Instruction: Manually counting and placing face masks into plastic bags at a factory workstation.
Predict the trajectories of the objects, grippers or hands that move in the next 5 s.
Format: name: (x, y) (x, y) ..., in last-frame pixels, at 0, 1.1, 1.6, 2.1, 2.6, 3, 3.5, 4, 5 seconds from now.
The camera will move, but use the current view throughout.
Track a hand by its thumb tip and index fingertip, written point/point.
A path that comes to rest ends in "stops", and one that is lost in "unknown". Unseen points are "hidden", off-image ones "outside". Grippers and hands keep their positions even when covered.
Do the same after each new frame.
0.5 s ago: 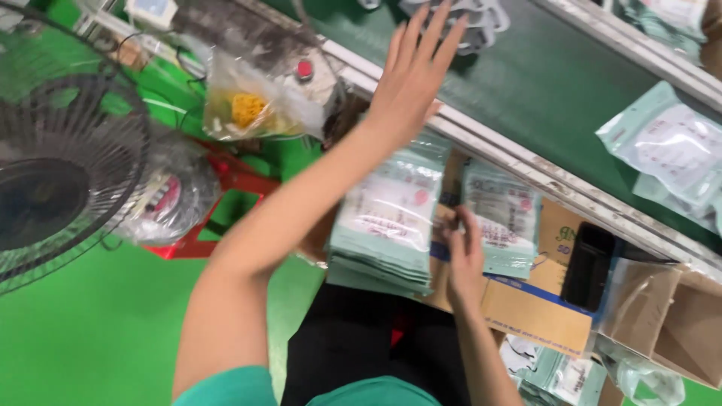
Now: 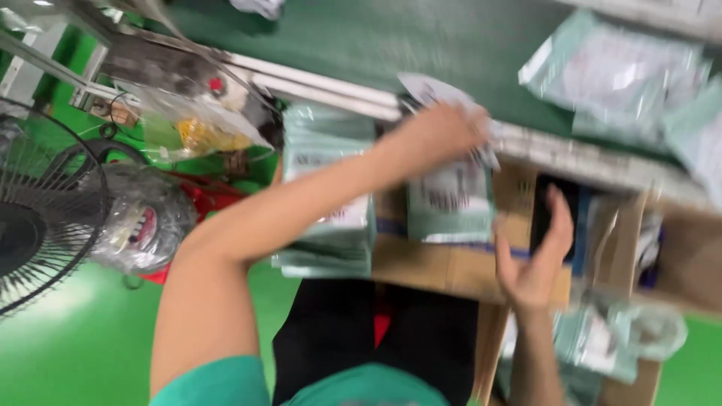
stack of grey face masks: (448, 109) (530, 261) (514, 242) (478, 266) (486, 252) (469, 246) (465, 237) (498, 300) hidden
mint green printed plastic bag: (451, 192) (451, 192) (451, 192) (454, 197) (481, 220) (457, 207) (470, 236) (504, 290) (632, 181)
left hand: (452, 140)/(482, 130) (488, 260)/(498, 233) (457, 232)/(461, 226) (456, 250)/(462, 245) (493, 286)/(498, 276) (474, 257)/(465, 233) (492, 323)/(491, 314) (475, 273)/(478, 265) (442, 149)/(448, 86)
right hand: (500, 231)/(552, 198) (538, 273)/(547, 256) (537, 245)/(531, 232) (491, 263)/(495, 250) (507, 271)/(518, 265) (497, 267)/(514, 253) (510, 279)/(510, 266) (567, 298)/(594, 287) (628, 226)/(661, 222)

